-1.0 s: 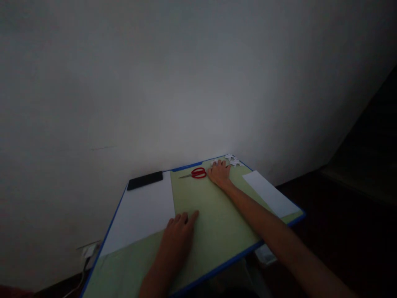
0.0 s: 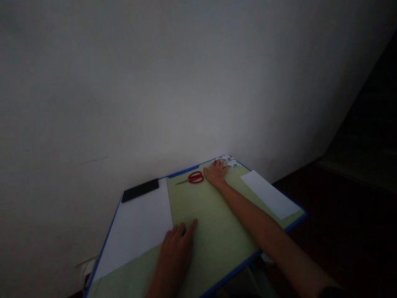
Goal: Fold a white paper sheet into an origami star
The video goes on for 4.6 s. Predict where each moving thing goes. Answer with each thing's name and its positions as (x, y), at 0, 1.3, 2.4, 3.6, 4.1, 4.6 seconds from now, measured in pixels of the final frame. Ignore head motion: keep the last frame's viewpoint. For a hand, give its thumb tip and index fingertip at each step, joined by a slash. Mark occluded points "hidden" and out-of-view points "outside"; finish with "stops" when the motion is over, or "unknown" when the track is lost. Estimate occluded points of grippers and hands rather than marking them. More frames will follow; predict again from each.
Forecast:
white paper sheet: (138, 226) (138, 226) (138, 226) (143, 227) (141, 229) (129, 197)
left hand: (182, 239)/(195, 221) (185, 241)/(196, 222) (131, 261)/(130, 245) (141, 258)/(137, 249) (129, 253)/(134, 241) (154, 257)/(158, 248)
right hand: (206, 167)/(214, 161) (195, 168)/(197, 163) (158, 251)/(151, 234) (157, 235)/(158, 226) (140, 236)/(142, 233) (129, 195)/(129, 183)

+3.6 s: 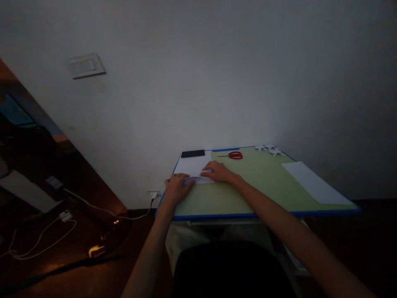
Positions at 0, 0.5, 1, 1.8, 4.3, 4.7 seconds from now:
white paper sheet: (193, 169) (193, 168) (188, 148) (190, 148) (211, 183) (214, 165)
left hand: (192, 181)/(190, 177) (188, 173)/(190, 170) (199, 183)/(201, 182) (178, 166)/(184, 169) unknown
right hand: (201, 175)/(202, 172) (193, 169)/(193, 169) (191, 144)/(191, 137) (208, 155)/(206, 155) (214, 175)/(209, 174) (210, 188)/(199, 169)

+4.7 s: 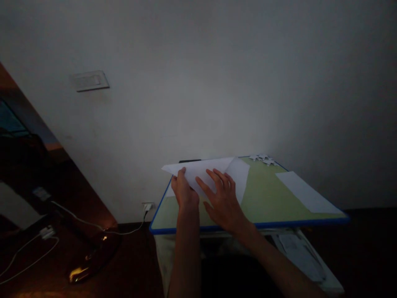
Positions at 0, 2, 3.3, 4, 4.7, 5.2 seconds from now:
white paper sheet: (211, 175) (226, 222) (234, 225) (241, 233) (242, 236) (241, 238)
right hand: (207, 199)/(196, 180) (262, 229)/(253, 184) (260, 216)/(250, 181) (262, 215)/(263, 219) (263, 217)/(259, 217) (264, 216)/(259, 216)

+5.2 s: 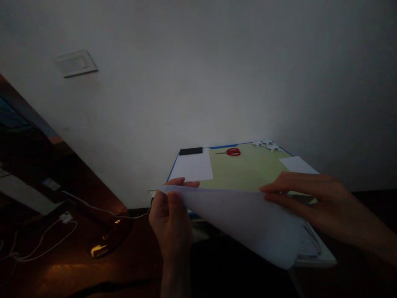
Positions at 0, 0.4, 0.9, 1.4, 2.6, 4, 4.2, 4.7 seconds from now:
white paper sheet: (243, 218) (245, 222) (249, 223) (248, 221) (239, 213) (250, 221) (250, 221) (256, 221)
left hand: (171, 190)/(180, 183) (162, 197)/(179, 189) (166, 191)/(178, 189) (165, 194)/(177, 191) (167, 207)/(178, 190) (167, 194)/(173, 193) (167, 190)/(172, 191) (168, 190)/(169, 191)
right hand: (268, 197)/(262, 197) (272, 198)/(266, 197) (272, 199)/(269, 200) (273, 196)/(270, 199) (277, 198)/(273, 198) (277, 199)/(275, 201) (280, 199)/(276, 200) (283, 201)/(277, 197)

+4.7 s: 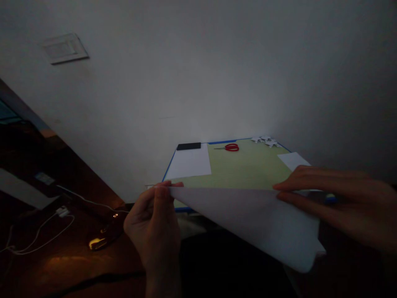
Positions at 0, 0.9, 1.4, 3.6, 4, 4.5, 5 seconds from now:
white paper sheet: (256, 219) (263, 225) (263, 223) (267, 231) (267, 231) (267, 231) (270, 234)
right hand: (284, 198)/(277, 194) (289, 200)/(290, 205) (287, 202)/(287, 206) (285, 195)/(287, 204) stops

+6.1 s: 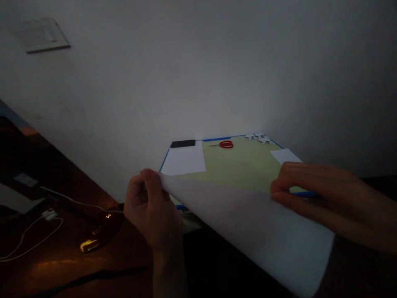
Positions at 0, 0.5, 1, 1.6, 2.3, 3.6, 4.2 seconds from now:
white paper sheet: (256, 228) (258, 231) (245, 210) (255, 216) (240, 206) (243, 210) (251, 216)
right hand: (277, 200)/(279, 205) (276, 195)/(277, 204) (278, 192)/(284, 200) (281, 192)/(286, 200) (247, 195)/(229, 177) (246, 189)/(229, 184) (248, 191)/(232, 190)

